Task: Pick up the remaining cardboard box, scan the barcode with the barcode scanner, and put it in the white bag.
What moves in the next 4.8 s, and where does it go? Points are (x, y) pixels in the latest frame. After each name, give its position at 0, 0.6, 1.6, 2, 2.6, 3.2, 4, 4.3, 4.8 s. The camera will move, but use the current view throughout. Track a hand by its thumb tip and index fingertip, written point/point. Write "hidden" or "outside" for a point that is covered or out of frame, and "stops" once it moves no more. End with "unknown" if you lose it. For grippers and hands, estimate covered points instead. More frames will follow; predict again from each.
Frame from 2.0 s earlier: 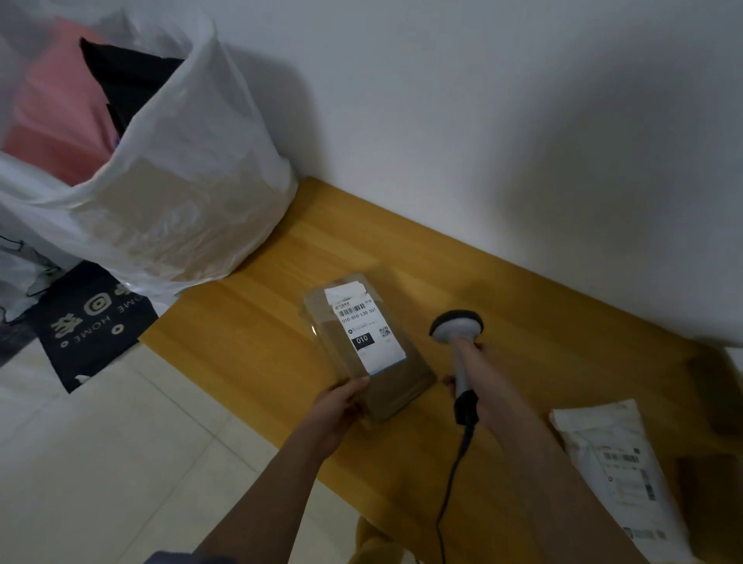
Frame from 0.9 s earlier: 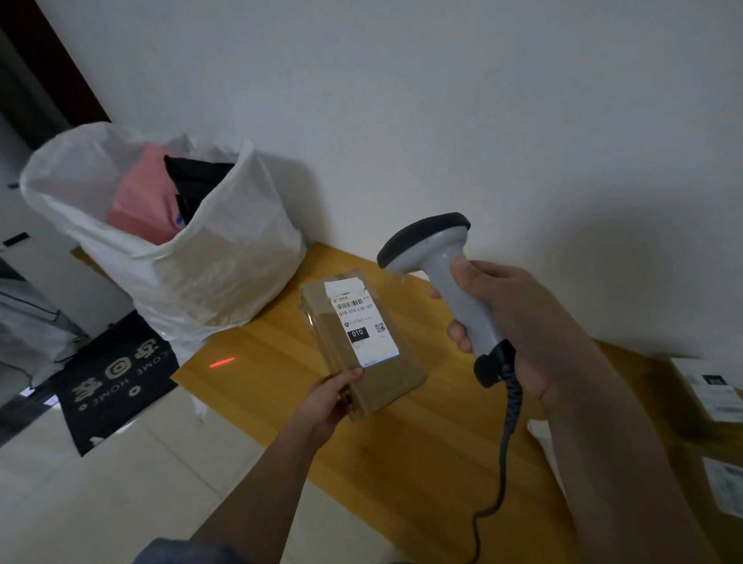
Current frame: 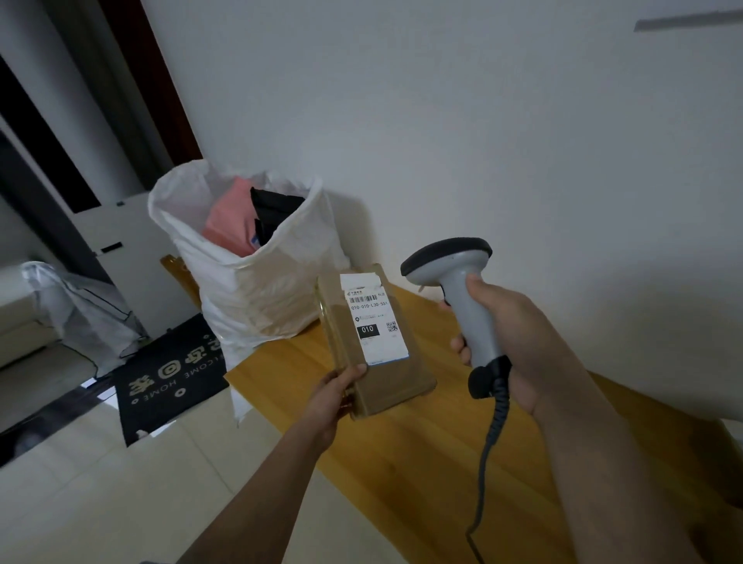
flat taped cardboard box: (374, 341) (232, 175) (231, 219) stops
gray corded barcode scanner: (462, 293) (342, 227) (353, 209) (467, 248) (730, 486) (688, 524) (578, 415) (593, 383) (618, 335)
white plastic mailer: (570, 471) (570, 471) (570, 471) (570, 471) (642, 503) (592, 493) (510, 433) (507, 402) (512, 357)
left hand: (369, 364)/(357, 367) (220, 181)/(205, 198) (301, 191)/(296, 188) (409, 221)/(406, 204) (593, 483)/(607, 461) (567, 533)/(610, 522) (494, 454)/(484, 454) (491, 425)/(483, 425) (496, 386)/(488, 386)
right hand: (462, 271)/(442, 294) (324, 222)/(323, 231) (340, 205)/(343, 210) (452, 242)/(452, 247) (699, 465)/(697, 469) (661, 503)/(659, 509) (579, 402)/(564, 410) (596, 371)/(579, 380) (622, 319)/(603, 333)

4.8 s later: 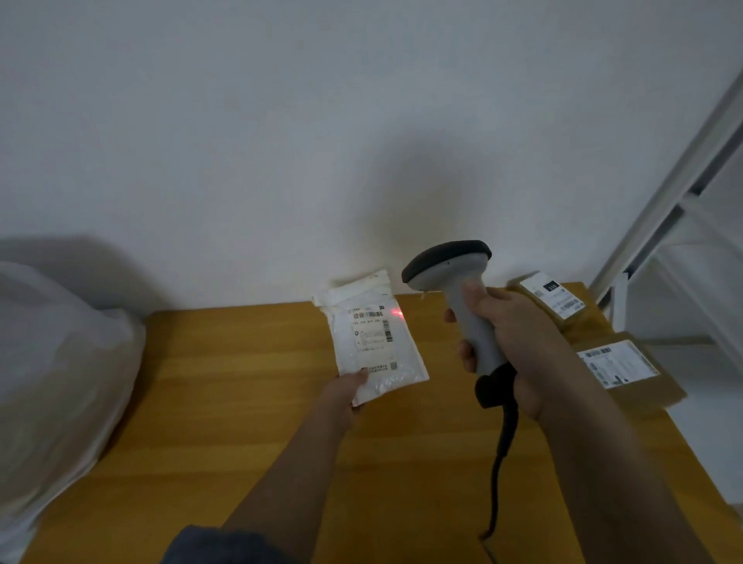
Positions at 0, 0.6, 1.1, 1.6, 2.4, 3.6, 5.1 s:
gray corded barcode scanner: (463, 293) (467, 261) (376, 299) (80, 341) outside (616, 307) (617, 371)
white plastic mailer: (371, 337) (358, 310) (269, 350) outside outside stops
medium square cardboard box: (623, 374) (623, 374) (623, 374) (623, 374) (623, 374) (623, 374) (563, 369)
left hand: (372, 375)/(364, 376) (359, 351)/(350, 349) (262, 395)/(265, 391) outside outside (497, 328)/(493, 315) (520, 406)/(516, 419)
right hand: (461, 277)/(449, 296) (467, 240)/(449, 262) (344, 312)/(345, 315) (21, 381)/(48, 369) outside (583, 311)/(590, 302) (598, 377)/(600, 371)

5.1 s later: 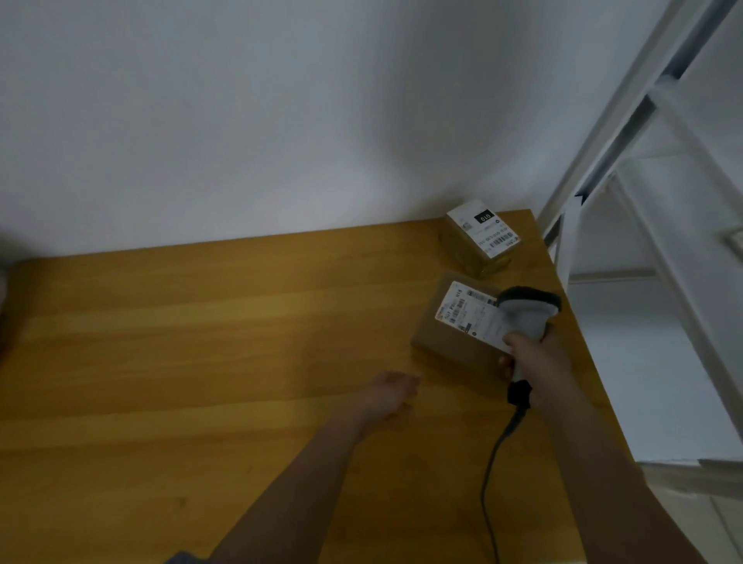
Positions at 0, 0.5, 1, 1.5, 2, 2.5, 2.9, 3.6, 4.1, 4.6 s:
gray corded barcode scanner: (528, 328) (439, 329) (390, 314) (46, 239) outside hidden hidden outside outside outside
medium square cardboard box: (467, 326) (375, 322) (300, 331) (81, 326) outside outside hidden outside outside outside
left hand: (416, 368)/(414, 380) (352, 340)/(346, 345) (292, 366)/(277, 370) (111, 359)/(73, 380) outside outside outside outside outside outside
right hand: (504, 335)/(511, 327) (415, 337)/(426, 320) (365, 306)/(384, 308) (7, 215)/(51, 235) unknown

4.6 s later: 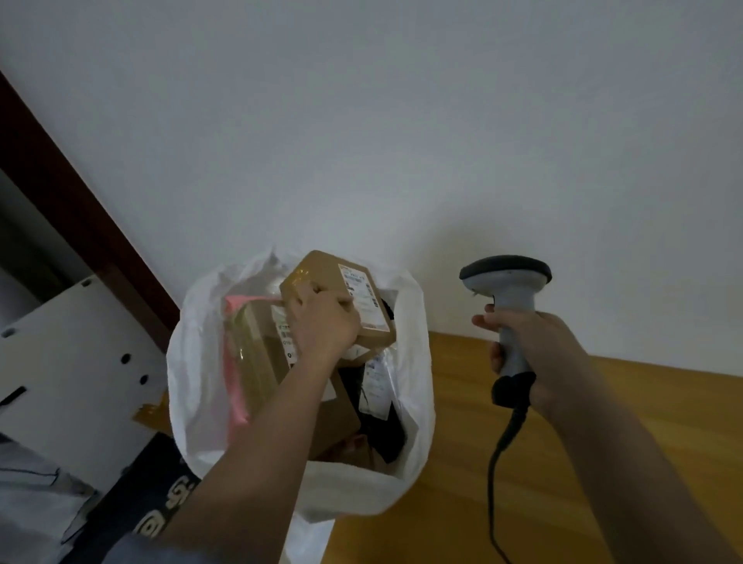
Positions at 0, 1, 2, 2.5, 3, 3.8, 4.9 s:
gray corded barcode scanner: (512, 305) (707, 314) outside outside outside outside (666, 489)
medium square cardboard box: (340, 302) (381, 315) stops
small cardboard box: outside outside outside outside outside (691, 452) (586, 491)
left hand: (349, 303)/(352, 295) (507, 293)/(498, 278) outside outside outside outside/(671, 423) (607, 525)/(578, 499)
right hand: (479, 315)/(481, 313) (662, 326)/(660, 321) outside outside outside outside (640, 499)/(643, 494)

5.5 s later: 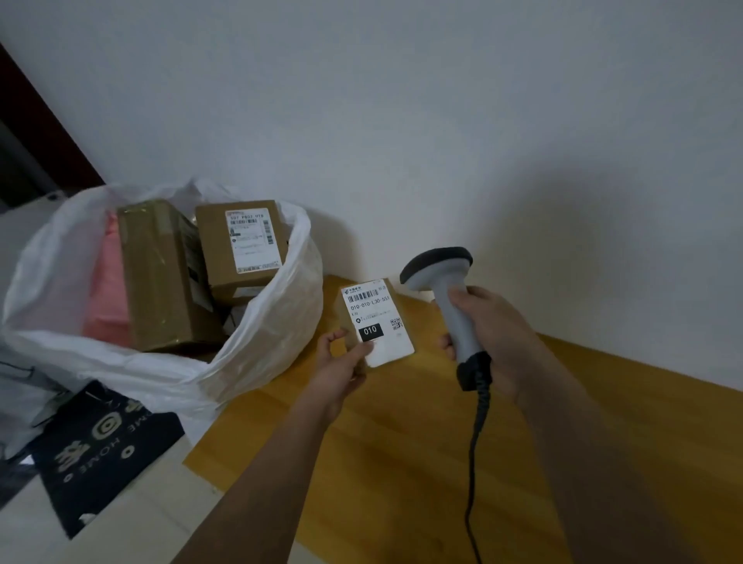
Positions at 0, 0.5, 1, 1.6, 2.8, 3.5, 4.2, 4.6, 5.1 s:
gray corded barcode scanner: (449, 295) (461, 222) (448, 191) (368, 194) (285, 208) (262, 188) (239, 196) (250, 116) (245, 177)
small cardboard box: (373, 323) (358, 294) (345, 281) (168, 233) (115, 204) (10, 142) (49, 236) stops
large white woven bag: (174, 326) (174, 326) (174, 326) (174, 326) (159, 313) (170, 310) (197, 322) (178, 279) (206, 318)
left hand: (371, 347)/(351, 333) (358, 312)/(333, 302) (349, 302)/(325, 292) (197, 267)/(154, 247) (161, 253)/(157, 208) (94, 200)/(51, 157) (33, 282)/(23, 303) outside (22, 212)/(33, 267)
right hand: (447, 284)/(435, 297) (463, 205)/(438, 229) (456, 174)/(430, 202) (317, 228)/(319, 223) (253, 220)/(256, 225) (224, 206)/(240, 202) (215, 206)/(212, 209) (217, 134)/(231, 119) (220, 193)/(217, 194)

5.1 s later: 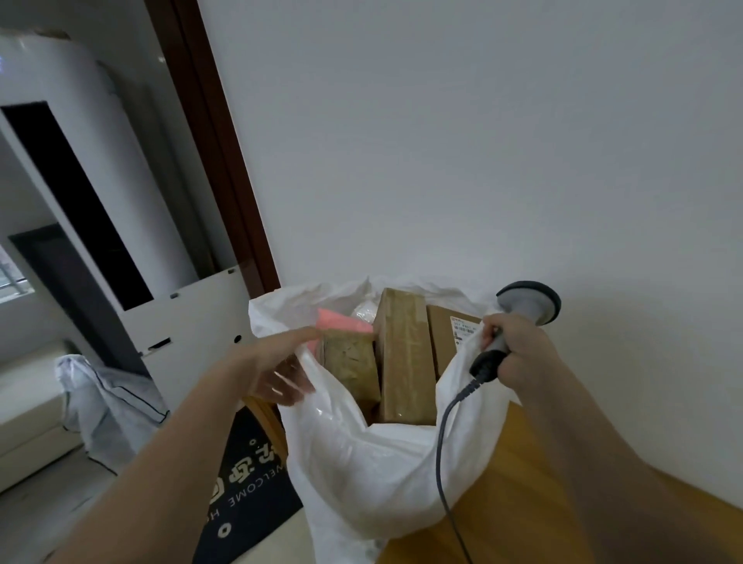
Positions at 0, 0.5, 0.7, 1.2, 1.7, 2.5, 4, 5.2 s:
gray corded barcode scanner: (520, 317) (521, 336) (588, 263) (559, 305) (577, 262) (471, 258) (510, 226) (548, 291)
large white woven bag: (389, 430) (376, 436) (386, 383) (378, 407) (386, 398) (386, 398) (396, 330) (388, 382)
left hand: (324, 331)/(308, 378) (351, 350)/(370, 380) (287, 254)/(324, 274) (332, 317)/(334, 334) (359, 264)/(353, 295) (349, 248)/(339, 247) (329, 216)/(330, 220) (420, 357)/(419, 349)
right hand: (481, 327)/(489, 331) (483, 340)/(489, 349) (541, 271)/(557, 267) (516, 309)/(526, 316) (543, 276)/(554, 274) (456, 268)/(460, 266) (481, 240)/(492, 236) (513, 307)/(529, 302)

